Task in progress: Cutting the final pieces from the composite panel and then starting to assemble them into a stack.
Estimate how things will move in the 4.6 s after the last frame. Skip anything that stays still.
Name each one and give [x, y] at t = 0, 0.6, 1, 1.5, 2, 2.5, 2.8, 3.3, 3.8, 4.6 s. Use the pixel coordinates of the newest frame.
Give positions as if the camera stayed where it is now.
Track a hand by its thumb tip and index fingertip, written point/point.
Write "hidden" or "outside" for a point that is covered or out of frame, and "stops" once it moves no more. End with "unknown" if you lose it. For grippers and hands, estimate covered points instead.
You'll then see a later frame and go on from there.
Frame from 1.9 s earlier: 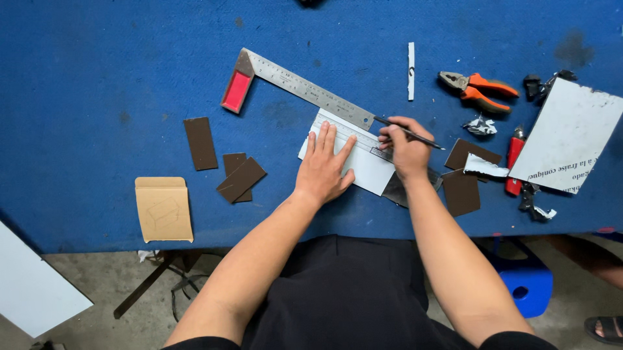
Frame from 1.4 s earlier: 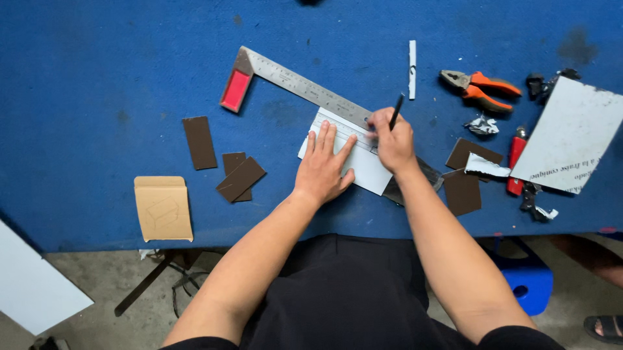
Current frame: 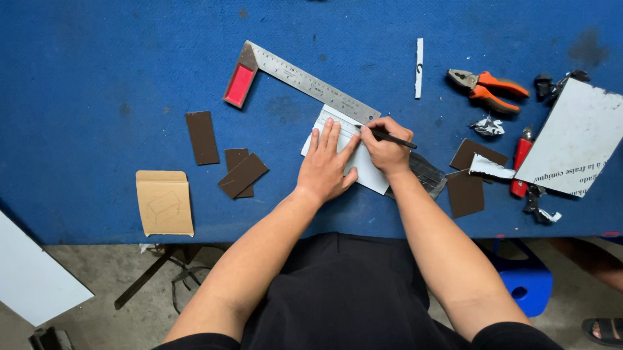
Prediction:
steel try square with red handle: [297, 79] [297, 79] [297, 79] [297, 79] [297, 79] [297, 79] [297, 79] [297, 79] [297, 79] [302, 66]
black pen: [387, 137] [387, 135] [387, 135] [436, 154] [423, 152] [423, 153] [420, 153] [426, 150] [523, 144] [523, 144]
clear plastic ruler: [363, 140] [363, 140] [364, 139] [379, 145] [377, 144] [380, 145] [380, 145] [382, 145] [442, 161] [549, 96]
left hand: [354, 170]/[359, 134] [354, 170]/[359, 134] [355, 170]/[360, 134] [355, 169]/[360, 134] [355, 169]/[360, 134] [354, 169]/[360, 135] [354, 170]/[360, 134] [354, 169]/[360, 134] [373, 189]/[377, 169] [261, 85]/[244, 74]
right hand: [364, 124]/[368, 125] [365, 123]/[368, 126] [365, 122]/[368, 125] [407, 143]/[409, 140] [394, 140]/[396, 141] [393, 140]/[394, 141] [394, 139]/[395, 140] [403, 135]/[403, 137] [435, 171]/[454, 149] [490, 155]/[506, 143]

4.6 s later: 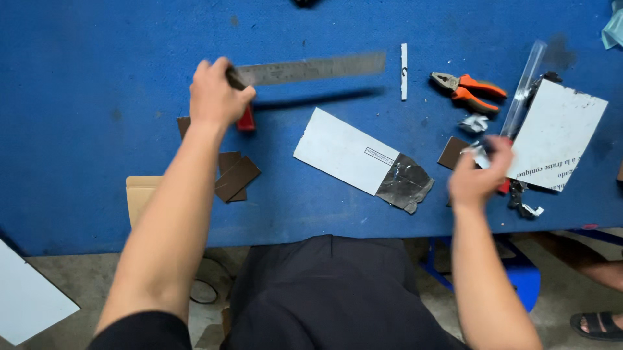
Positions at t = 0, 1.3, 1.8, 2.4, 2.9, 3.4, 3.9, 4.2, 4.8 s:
steel try square with red handle: [290, 71] [356, 139] [330, 122] [338, 122] stops
clear plastic ruler: [521, 95] [508, 105] stops
left hand: [250, 90]/[234, 80] [327, 181]/[299, 145] [318, 166]/[309, 139] [325, 164]/[318, 140] [324, 163]/[317, 140] [323, 163]/[316, 141] [324, 163]/[316, 141] [324, 163]/[316, 140] [316, 159]/[317, 141]
right hand: [471, 152]/[485, 140] [339, 201]/[346, 181] [317, 191]/[322, 170] [326, 192]/[333, 175] stops

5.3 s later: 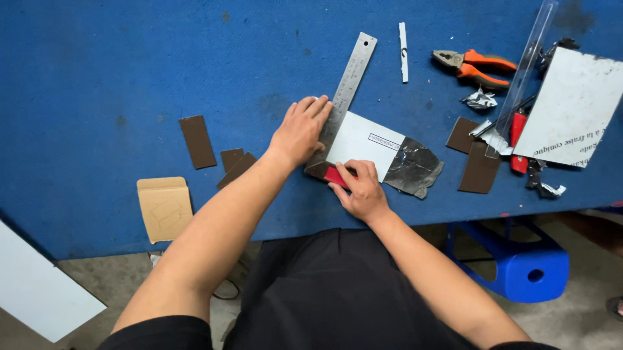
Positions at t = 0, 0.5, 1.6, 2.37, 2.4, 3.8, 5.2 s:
steel try square with red handle: [339, 108] [314, 135] stops
red utility knife: [518, 141] [518, 141] [519, 135] [397, 160] [376, 166] [332, 154] [332, 168]
left hand: [321, 151]/[331, 106] [321, 173]/[311, 133] [328, 178]/[319, 136] [326, 180]/[319, 138] stops
right hand: [331, 183]/[337, 164] [345, 193]/[344, 174] [521, 131]/[520, 120] [406, 130]/[397, 138] [380, 138]/[372, 147] [335, 145]/[330, 133] [331, 159]/[329, 148]

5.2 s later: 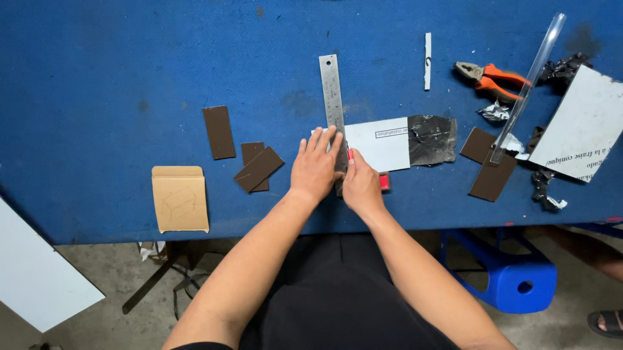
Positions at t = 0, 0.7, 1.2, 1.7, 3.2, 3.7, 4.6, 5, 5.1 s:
steel try square with red handle: [337, 131] [337, 132] [338, 133] [338, 134] [337, 134] [336, 132] [373, 133] [376, 127] [376, 127]
white composite panel with peeled black film: [373, 146] [373, 146] [373, 146] [373, 146] [373, 146] [373, 146] [387, 147] [381, 145] [381, 145]
red utility knife: [354, 168] [357, 180] [361, 189] [368, 195] [446, 188] stops
left hand: [340, 179]/[339, 136] [343, 177]/[339, 136] [344, 179]/[340, 136] [344, 179]/[340, 136] [345, 181]/[341, 136] [343, 182]/[341, 138] [376, 175]/[361, 131] [382, 173]/[374, 133] [382, 174]/[375, 133]
right hand: [352, 160]/[349, 149] [356, 173]/[352, 163] [358, 182]/[353, 173] [359, 176]/[356, 179] [369, 200]/[369, 180] [363, 193]/[364, 175] [398, 192]/[399, 173] stops

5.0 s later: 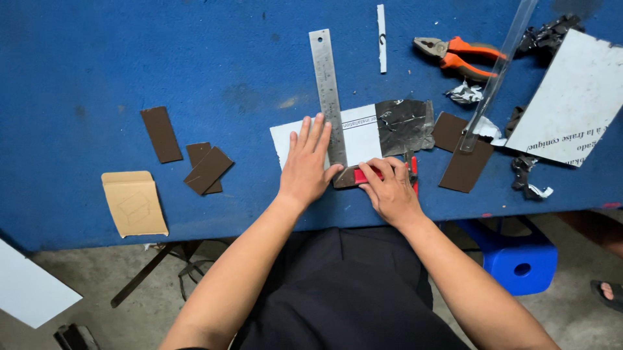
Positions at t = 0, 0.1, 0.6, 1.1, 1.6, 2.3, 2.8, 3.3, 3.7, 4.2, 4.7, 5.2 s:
red utility knife: [414, 175] [414, 175] [414, 175] [414, 175] [414, 175] [414, 175] [414, 175] [414, 175] [418, 182] [365, 144] [352, 138] [350, 143]
right hand: [360, 183]/[359, 163] [360, 183]/[359, 163] [363, 182]/[372, 161] [370, 181]/[389, 152] [373, 178]/[379, 152] [372, 177]/[377, 156] [374, 178]/[379, 157] [398, 173]/[409, 155] [409, 202]/[427, 185] [364, 164]/[370, 135] [352, 150]/[356, 124] [348, 160]/[354, 127]

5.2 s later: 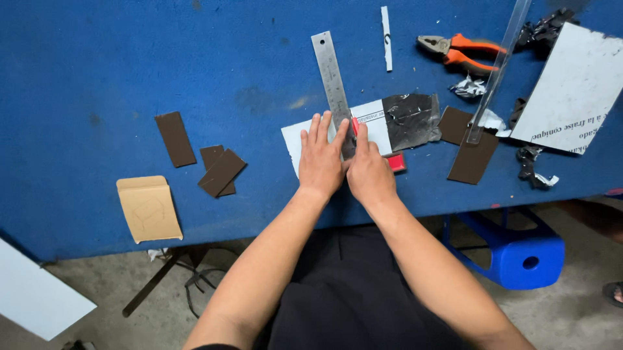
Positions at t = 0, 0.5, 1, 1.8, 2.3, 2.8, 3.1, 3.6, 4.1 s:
steel try square with red handle: [340, 113] [341, 112] [341, 111] [341, 113] [341, 113] [341, 114] [341, 112] [340, 114] [417, 115]
red utility knife: [359, 139] [363, 146] [367, 161] [372, 177] [368, 159] [399, 132] [424, 112] [460, 154] [460, 154]
left hand: [353, 162]/[346, 119] [353, 164]/[346, 120] [356, 164]/[346, 120] [356, 163]/[346, 119] [356, 164]/[346, 120] [356, 164]/[346, 120] [356, 163]/[346, 119] [340, 175]/[357, 147] [314, 182]/[303, 117]
right hand: [358, 156]/[362, 124] [359, 164]/[364, 133] [367, 179]/[369, 148] [374, 200]/[377, 164] [370, 175]/[378, 164] [366, 150]/[376, 160] [423, 129]/[424, 114] [374, 185]/[365, 162] [404, 189]/[411, 168]

